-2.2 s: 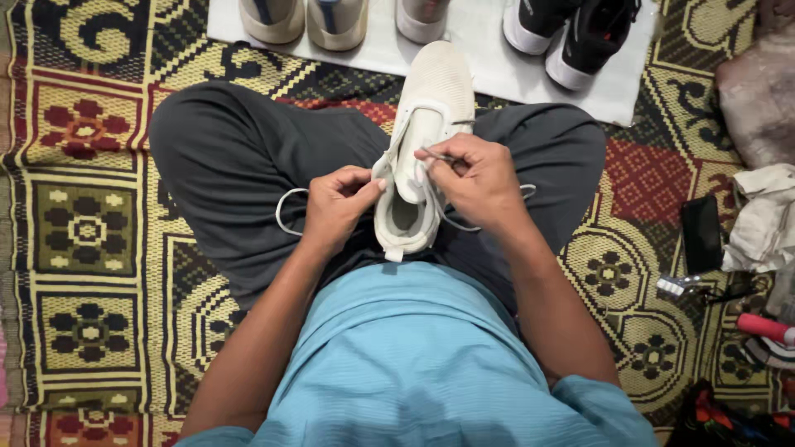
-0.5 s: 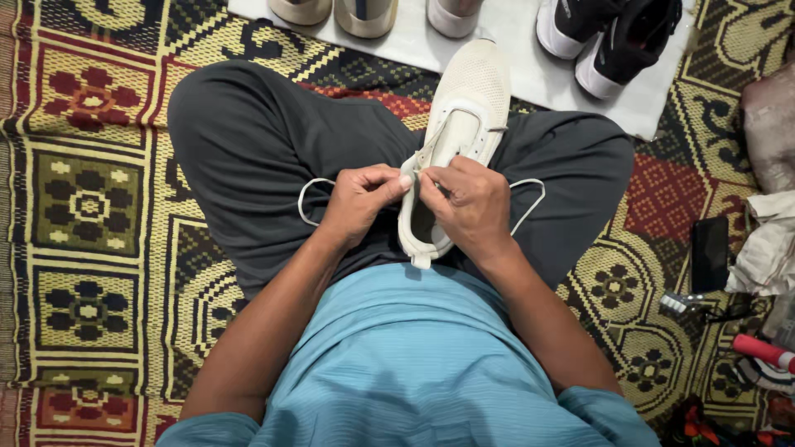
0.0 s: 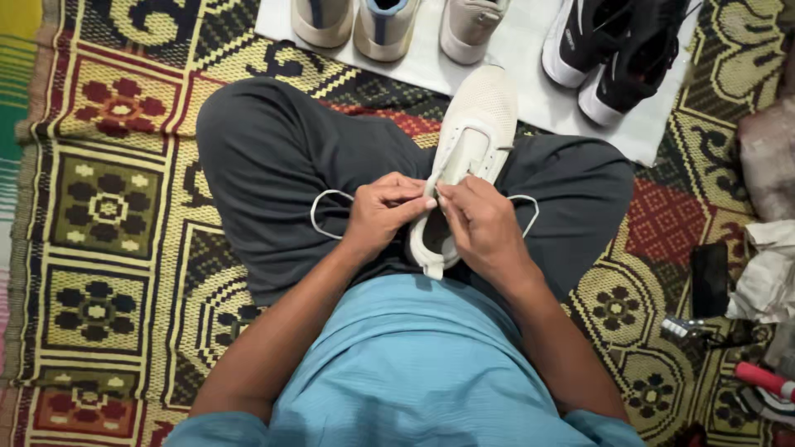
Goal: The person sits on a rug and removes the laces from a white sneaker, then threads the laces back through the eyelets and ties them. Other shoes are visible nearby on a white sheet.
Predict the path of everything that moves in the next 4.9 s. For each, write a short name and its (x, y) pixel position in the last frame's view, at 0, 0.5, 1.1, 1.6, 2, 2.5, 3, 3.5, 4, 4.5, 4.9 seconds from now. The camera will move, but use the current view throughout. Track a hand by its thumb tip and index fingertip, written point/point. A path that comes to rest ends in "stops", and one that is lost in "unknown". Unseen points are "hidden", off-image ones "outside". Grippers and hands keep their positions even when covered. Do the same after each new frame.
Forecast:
white shoelace: (445, 184) (452, 186) (457, 186) (453, 186) (454, 184) (452, 186) (450, 186) (441, 184) (448, 184) (448, 193) (415, 192)
left hand: (428, 205)/(430, 193) (430, 208)/(432, 195) (432, 192)/(434, 179) (433, 184)/(431, 186) (430, 185)/(427, 189) (424, 180)/(426, 185) (424, 184)/(432, 172) (430, 180)/(431, 181) (388, 166)/(400, 174) (384, 175)/(391, 179) (311, 185)/(315, 185)
right hand: (442, 198)/(441, 188) (442, 198)/(445, 192) (448, 194)/(451, 192) (452, 196)/(455, 193) (451, 197)/(453, 189) (451, 200)/(454, 188) (458, 199)/(462, 190) (444, 195)/(451, 184) (468, 274)/(496, 277) (440, 267)/(436, 242) (449, 267)/(451, 271)

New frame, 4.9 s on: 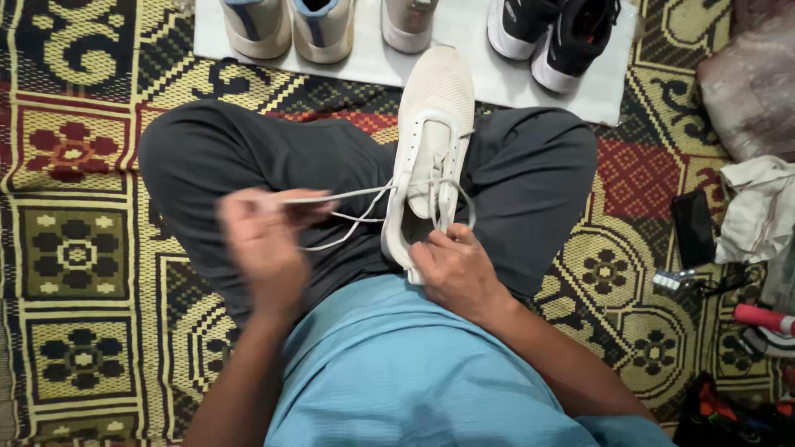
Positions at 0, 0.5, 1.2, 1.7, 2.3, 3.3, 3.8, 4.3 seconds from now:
white knit sneaker: (430, 159) (433, 160) (427, 165) (428, 161) (426, 166) (416, 160) (424, 154) (373, 123)
white shoelace: (379, 191) (337, 203) (347, 209) (325, 224) (325, 224) (407, 182) (413, 173) (363, 135)
left hand: (266, 203)/(272, 202) outside (56, 284)/(29, 284) (431, 212)/(395, 178) (399, 228)/(381, 222) (381, 237)/(379, 222) (379, 235)/(378, 218) (360, 211)/(353, 213)
right hand: (425, 260)/(427, 265) (421, 261)/(423, 263) (419, 265)/(421, 265) (423, 275)/(409, 257) (434, 246)/(431, 238) (474, 122)/(465, 124) (472, 151)/(497, 88) (577, 105)/(573, 100)

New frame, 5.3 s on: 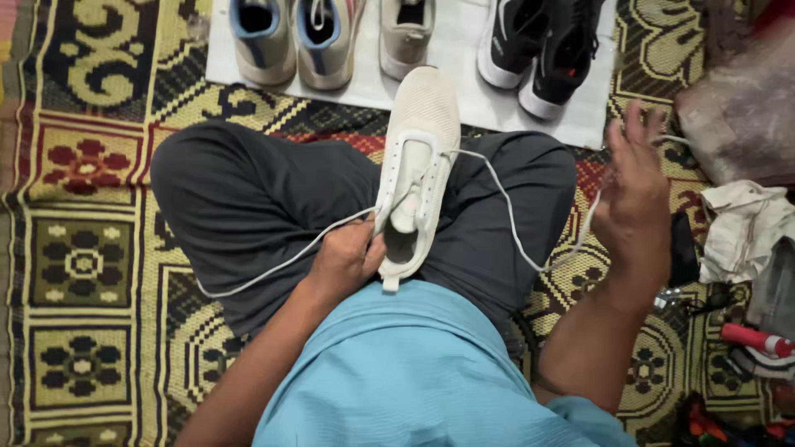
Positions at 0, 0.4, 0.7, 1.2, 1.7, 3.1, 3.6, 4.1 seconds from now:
white knit sneaker: (416, 173) (415, 170) (415, 171) (418, 170) (422, 170) (432, 168) (422, 168) (424, 175)
white shoelace: (429, 169) (424, 166) (435, 159) (438, 155) (445, 158) (483, 146) (463, 135) (486, 126)
right hand: (623, 162)/(614, 108) (618, 144)/(602, 141) (460, 162)/(462, 128) (462, 132)/(464, 134) (506, 107)/(510, 111) (605, 93)/(605, 95) (631, 122)/(651, 95) (631, 205)/(675, 170)

